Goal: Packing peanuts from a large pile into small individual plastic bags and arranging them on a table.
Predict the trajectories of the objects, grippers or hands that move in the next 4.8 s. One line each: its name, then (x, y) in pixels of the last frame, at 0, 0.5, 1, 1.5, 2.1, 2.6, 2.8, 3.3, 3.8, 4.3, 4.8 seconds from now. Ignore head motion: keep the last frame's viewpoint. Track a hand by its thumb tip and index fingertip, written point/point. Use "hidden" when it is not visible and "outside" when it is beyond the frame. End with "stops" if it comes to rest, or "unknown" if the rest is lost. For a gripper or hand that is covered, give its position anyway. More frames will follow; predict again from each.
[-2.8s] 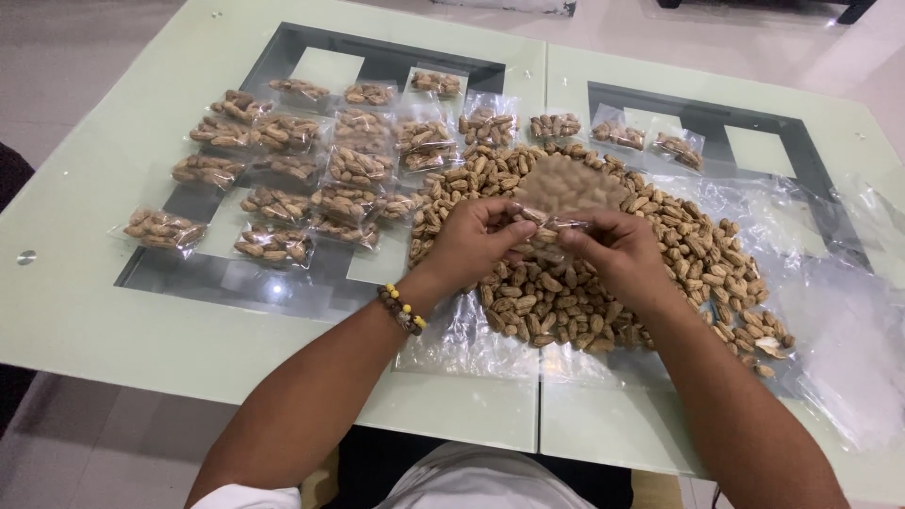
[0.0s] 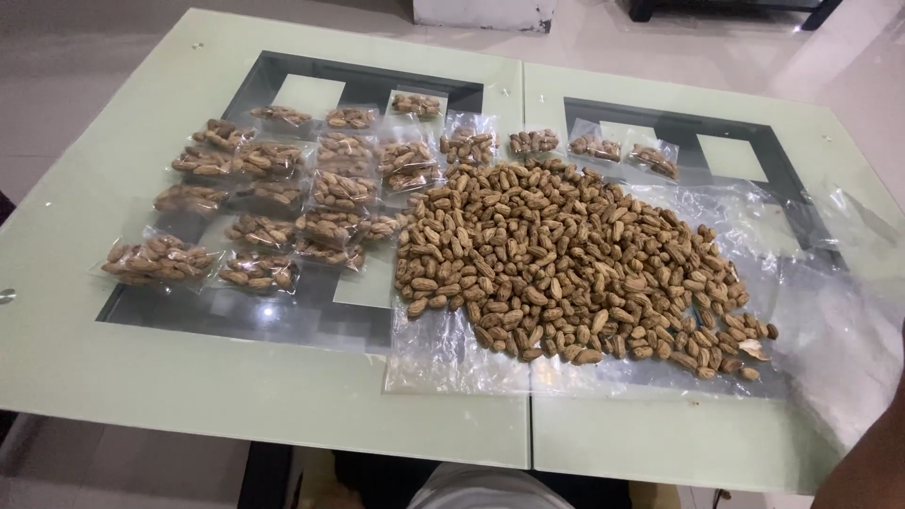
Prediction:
small clear open plastic bag: hidden (581, 236) (567, 253) (579, 324) (579, 303) (573, 310) (565, 311) (552, 322) (551, 324) (567, 297) (545, 247)

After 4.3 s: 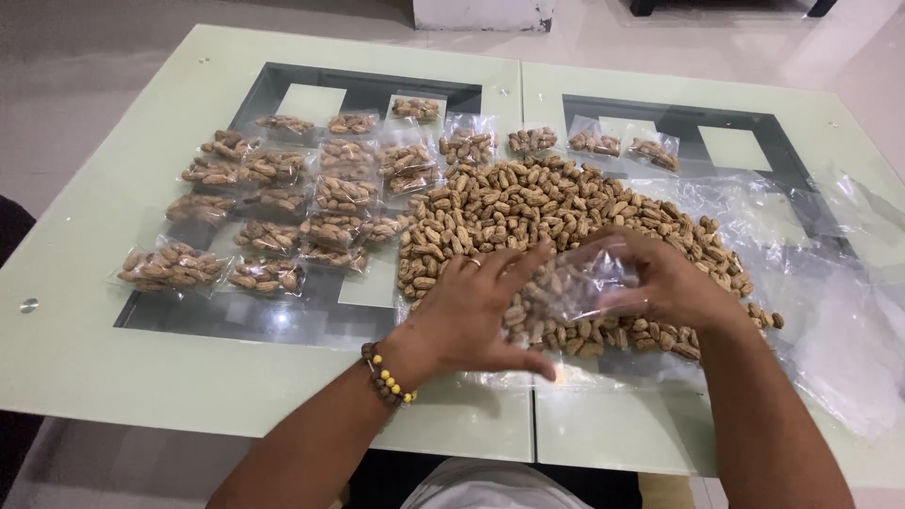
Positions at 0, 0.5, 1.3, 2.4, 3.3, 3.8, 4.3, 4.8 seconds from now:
small clear open plastic bag: (566, 290) (542, 242) (520, 216) (541, 232) (541, 226) (512, 211) (508, 234) (510, 231)
handful of peanuts in shells: hidden hidden (544, 280) (605, 156) (508, 261) (495, 244) (502, 274) (508, 278)
left hand: (554, 375)/(553, 243) (498, 288)/(500, 220) (484, 277)/(477, 202) (508, 298)/(499, 222) (511, 292)/(496, 233) (512, 267)/(483, 220) (474, 225)/(493, 227) (415, 185)/(440, 189)
right hand: (592, 312)/(575, 263) (696, 211)/(669, 199) (538, 282)/(532, 262) (575, 153)/(574, 156) (609, 128)/(602, 130) (584, 159)/(564, 167) (517, 214)/(493, 209) (532, 221)/(506, 206)

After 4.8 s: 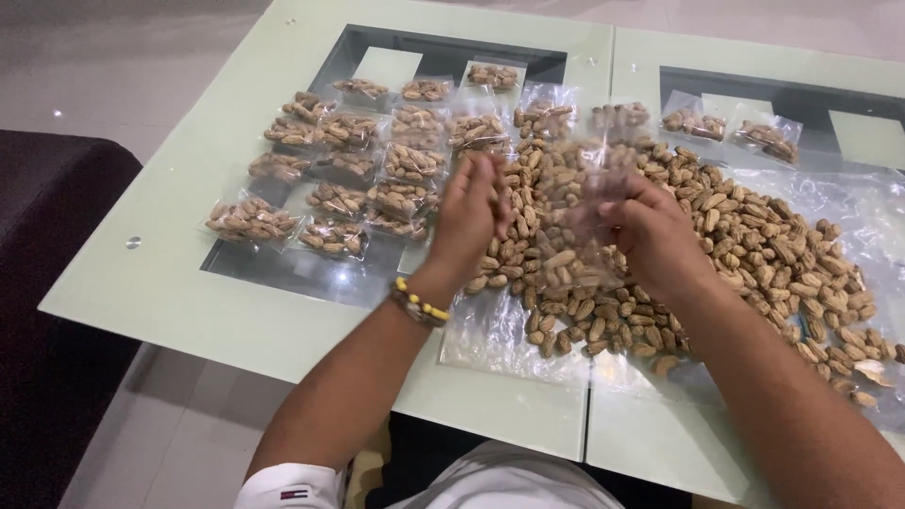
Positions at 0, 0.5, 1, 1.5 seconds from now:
left hand: (482, 162)/(509, 168) (555, 118)/(596, 126) (545, 124)/(608, 131) (568, 151)/(591, 142)
right hand: (606, 210)/(578, 191) (594, 216)/(571, 211) (595, 208)/(577, 194) (595, 205)/(580, 199)

